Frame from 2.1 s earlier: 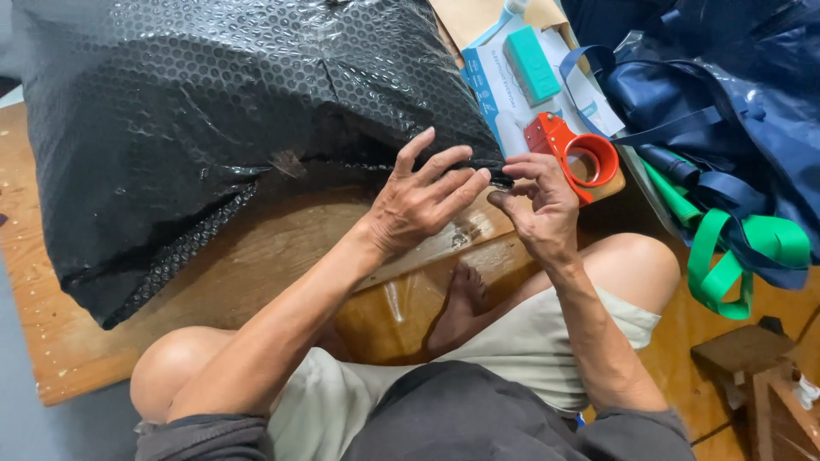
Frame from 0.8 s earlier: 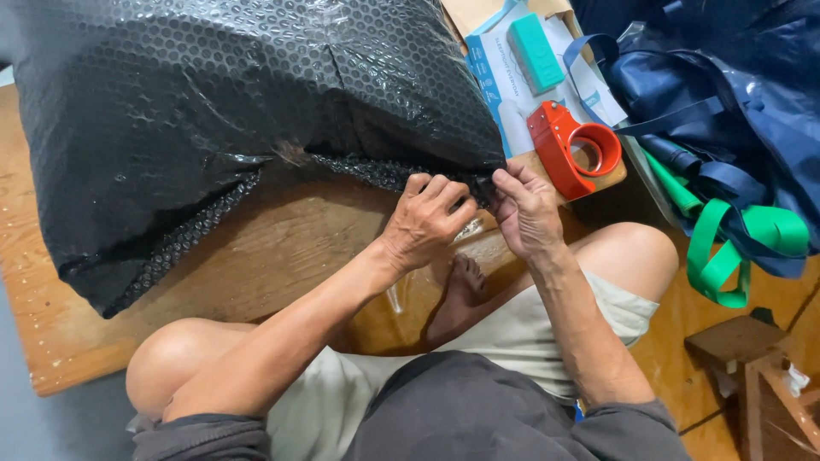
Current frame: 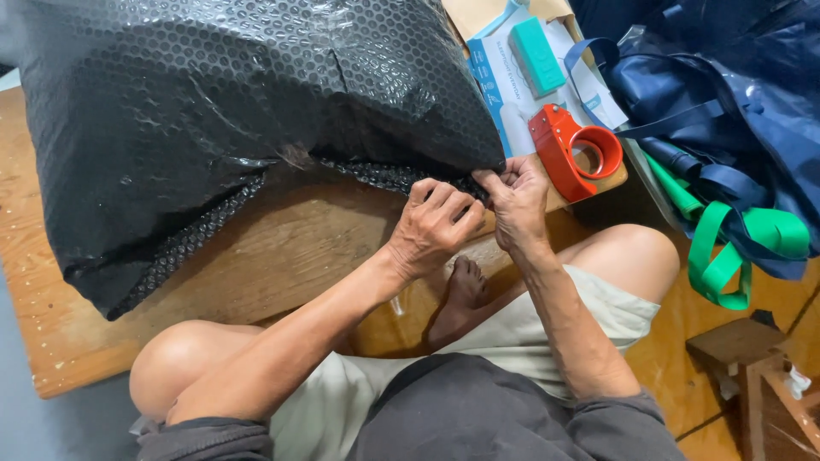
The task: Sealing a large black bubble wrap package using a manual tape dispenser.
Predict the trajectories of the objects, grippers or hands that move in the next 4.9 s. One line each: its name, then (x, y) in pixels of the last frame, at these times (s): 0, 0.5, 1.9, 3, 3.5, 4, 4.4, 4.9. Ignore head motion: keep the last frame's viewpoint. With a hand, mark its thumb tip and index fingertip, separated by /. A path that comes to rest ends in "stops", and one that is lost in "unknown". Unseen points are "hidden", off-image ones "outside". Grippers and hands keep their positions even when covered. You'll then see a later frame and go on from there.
left hand: (484, 207)/(475, 205) (467, 209)/(473, 183) (467, 208)/(482, 175) (470, 181)/(467, 171) (468, 174)/(467, 174) (468, 184)/(469, 191) (478, 165)/(483, 172) (496, 143)/(482, 147)
right hand: (480, 167)/(496, 169) (472, 199)/(500, 164) (475, 208)/(482, 181) (466, 210)/(482, 170) (499, 168)/(498, 170) (481, 168)/(472, 172) (488, 170)/(493, 157) (488, 158)/(511, 157)

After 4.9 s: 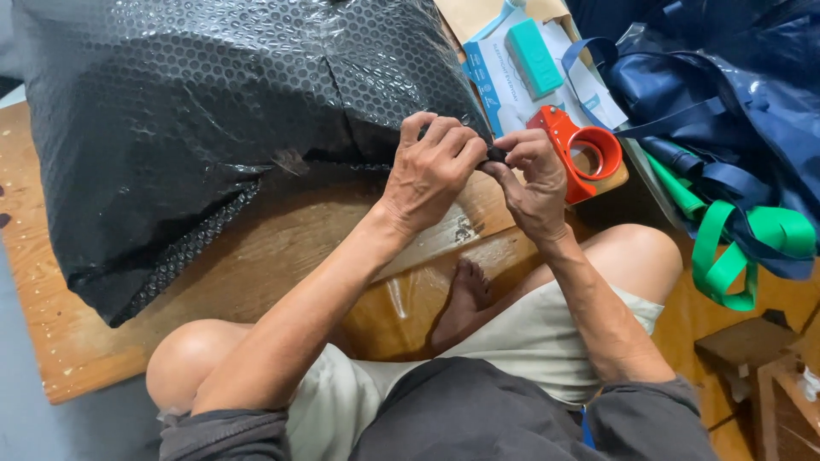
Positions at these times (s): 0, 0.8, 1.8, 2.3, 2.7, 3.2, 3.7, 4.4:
left hand: (489, 146)/(475, 150) (460, 151)/(461, 158) (484, 167)/(481, 163) (470, 193)/(471, 148) (470, 193)/(471, 149) (455, 173)/(442, 122) stops
right hand: (483, 160)/(506, 158) (479, 166)/(484, 150) (488, 149)/(488, 155) (503, 138)/(484, 152) (482, 147)/(479, 162) (492, 146)/(484, 164) (470, 173)/(503, 138) (476, 158)/(477, 160)

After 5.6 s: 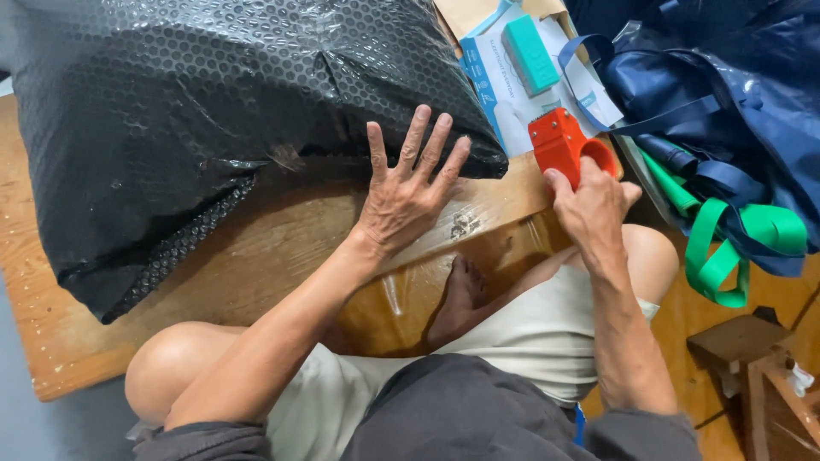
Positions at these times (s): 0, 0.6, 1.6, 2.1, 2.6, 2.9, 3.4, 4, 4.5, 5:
large black bubble wrap package: (229, 109) (223, 124) stops
red tape dispenser: (569, 151) (466, 286) (434, 300) (429, 305) (429, 308) (433, 305) (446, 306) (454, 308) (567, 155) (559, 149)
left hand: (466, 178)/(467, 137) (407, 242)/(420, 217) (411, 251)/(407, 243) (403, 251)/(394, 234) (397, 247)/(385, 227) (391, 243)/(376, 221) (436, 267)/(421, 239) (447, 293)/(457, 275) (382, 275)/(401, 206) (341, 283)/(410, 206)
right hand: (545, 172)/(572, 176) (467, 307)/(463, 303) (423, 341)/(439, 323) (421, 340)/(433, 328) (425, 346)/(434, 328) (427, 340)/(435, 323) (432, 330)/(440, 323) (436, 337)/(444, 333) (530, 181)/(573, 175) (490, 223)/(490, 201)

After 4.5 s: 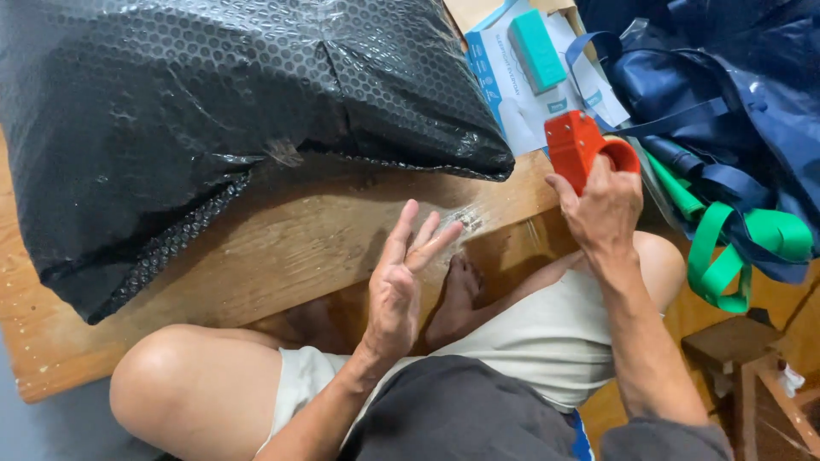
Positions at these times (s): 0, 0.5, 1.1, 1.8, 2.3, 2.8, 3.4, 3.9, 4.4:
large black bubble wrap package: (223, 105) (223, 105) (223, 105) (223, 105) (223, 105) (223, 91) (217, 81) stops
piece of clear tape: hidden (476, 225) (470, 248) (459, 269) (476, 291) (507, 215) (489, 176) (480, 141) (477, 130)
left hand: (392, 274)/(412, 200) (349, 280)/(420, 200) (455, 353)/(425, 213) (473, 352)/(448, 235) (472, 278)/(422, 215) (477, 155)/(463, 159) (472, 130)/(458, 127) (472, 134)/(459, 132) (469, 103)/(460, 104)
right hand: (543, 176)/(587, 172) (503, 220)/(503, 197) (471, 260)/(476, 252) (467, 283)/(470, 281) (490, 311)/(497, 299) (519, 216)/(547, 180) (486, 185)/(525, 134) (479, 149)/(519, 97) (474, 139)/(527, 83)

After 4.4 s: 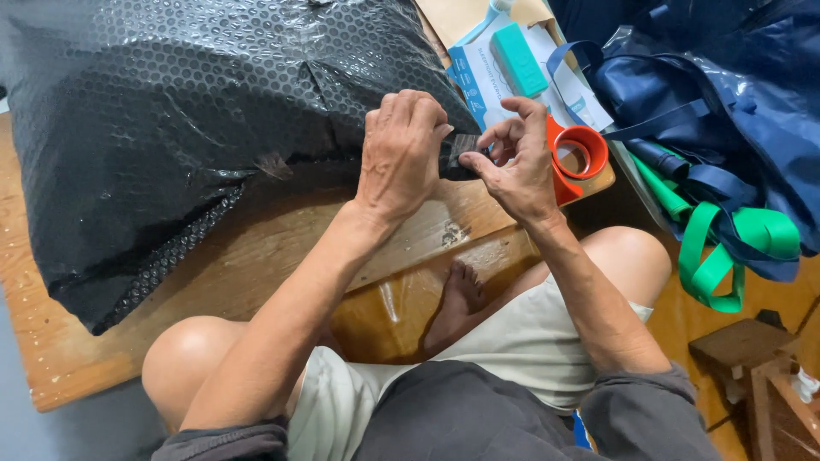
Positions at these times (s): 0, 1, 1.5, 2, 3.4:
left hand: (451, 121)/(442, 123) (447, 168)/(432, 179) (443, 162)/(433, 187) (454, 156)/(451, 133) (449, 164)/(451, 136)
right hand: (460, 155)/(506, 100) (460, 161)/(472, 153) (470, 159)/(482, 153) (471, 140)/(480, 140) (458, 131)/(466, 145)

